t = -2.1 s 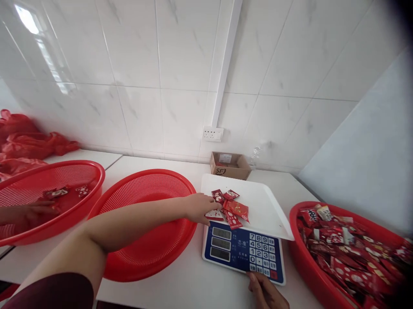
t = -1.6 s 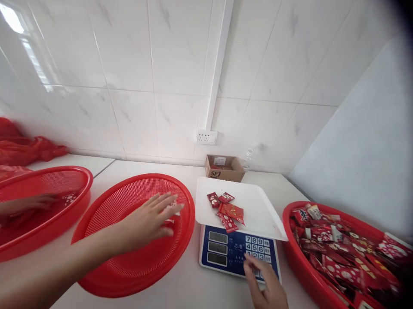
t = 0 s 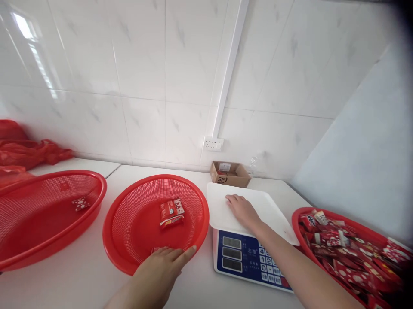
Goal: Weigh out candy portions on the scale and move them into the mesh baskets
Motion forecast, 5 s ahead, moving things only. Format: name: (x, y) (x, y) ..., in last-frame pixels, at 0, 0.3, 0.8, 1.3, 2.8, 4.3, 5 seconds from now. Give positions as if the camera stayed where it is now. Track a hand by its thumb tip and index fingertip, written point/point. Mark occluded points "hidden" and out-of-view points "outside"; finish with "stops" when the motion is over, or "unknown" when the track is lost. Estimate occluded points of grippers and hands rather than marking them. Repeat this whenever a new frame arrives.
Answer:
small dark red candy packet: (219, 197) (211, 194) (184, 200) stops
handful of red candy packets: hidden hidden hidden hidden (348, 247) (231, 217) (219, 212)
left hand: (175, 271)/(195, 249) (177, 270)/(197, 247) (169, 249)/(191, 232) (191, 235)/(196, 218) (207, 264)/(219, 244) (228, 227)/(229, 222) (219, 226)/(219, 222)
right hand: (230, 202)/(225, 199) (213, 187)/(211, 182) (209, 241)/(199, 225) (344, 270)/(336, 244) (359, 245)/(342, 235) (255, 216)/(252, 219) (276, 220)/(269, 211)

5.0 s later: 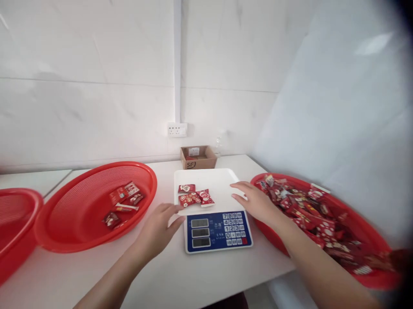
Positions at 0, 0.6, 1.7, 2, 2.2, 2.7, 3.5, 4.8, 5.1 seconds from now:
slim dark red candy packet: hidden hidden (198, 179) (205, 178) (215, 178) (208, 186) (209, 191) stops
red polka-dot candy packet: hidden hidden hidden hidden hidden hidden hidden (294, 222) (264, 210)
left hand: (182, 215)/(183, 211) (176, 244)/(179, 236) (166, 258)/(173, 246) (173, 258)/(180, 247) (170, 259)/(177, 248) (169, 260)/(176, 249) (163, 269)/(171, 257) (171, 269)/(177, 258) (167, 271)/(176, 258)
right hand: (234, 194)/(229, 188) (283, 205)/(276, 200) (201, 182)/(199, 180) (210, 179)/(207, 177) (219, 180)/(214, 176) (213, 189)/(209, 185) (284, 225)/(283, 214) (290, 219)/(290, 222) unknown

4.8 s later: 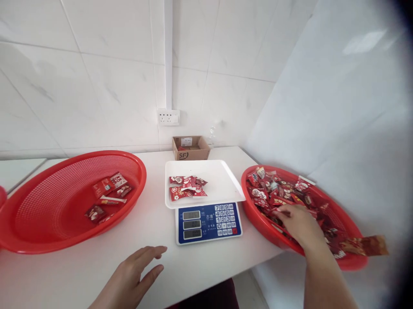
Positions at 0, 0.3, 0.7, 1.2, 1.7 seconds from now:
red polka-dot candy packet: (281, 211) (254, 201) (215, 188) (203, 187) (196, 188)
left hand: (160, 265)/(166, 253) (155, 267)/(165, 253) (150, 279)/(162, 259) (151, 280)/(163, 259) (150, 283)/(161, 261)

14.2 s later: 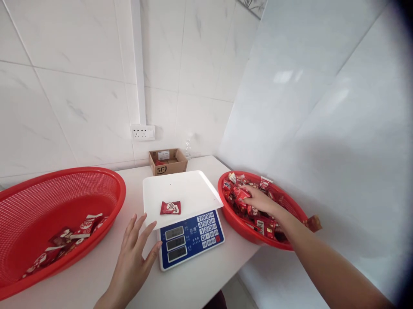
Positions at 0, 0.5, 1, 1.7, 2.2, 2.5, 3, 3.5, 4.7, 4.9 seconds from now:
polka-dot and red-gold candy packet bunch: hidden hidden hidden (241, 186) (187, 193) (177, 202) (172, 205) stops
right hand: (245, 199)/(238, 190) (248, 187)/(248, 187) (237, 210)/(231, 207) (234, 186)/(233, 187) (182, 195)/(181, 188) (179, 194)/(182, 180) (174, 202)/(166, 197) (234, 204)/(229, 196) (237, 193)/(237, 192) (230, 200)/(232, 195)

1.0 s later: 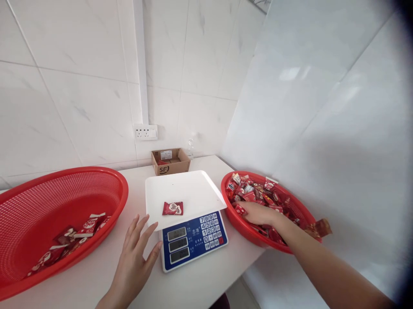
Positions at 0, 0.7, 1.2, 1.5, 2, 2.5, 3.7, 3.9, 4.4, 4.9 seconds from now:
polka-dot and red-gold candy packet bunch: hidden (245, 186) (190, 193) (180, 202) (174, 206) stops
long red candy packet with white label: hidden hidden hidden hidden hidden hidden hidden hidden (241, 192) (200, 196)
right hand: (241, 212)/(234, 208) (237, 187)/(237, 188) (184, 195)/(184, 188) (181, 194)/(184, 180) (177, 202)/(169, 197) (237, 205)/(232, 196) (241, 194)/(241, 193) (234, 201)/(235, 196) (240, 197)/(241, 200) (208, 196)/(206, 195)

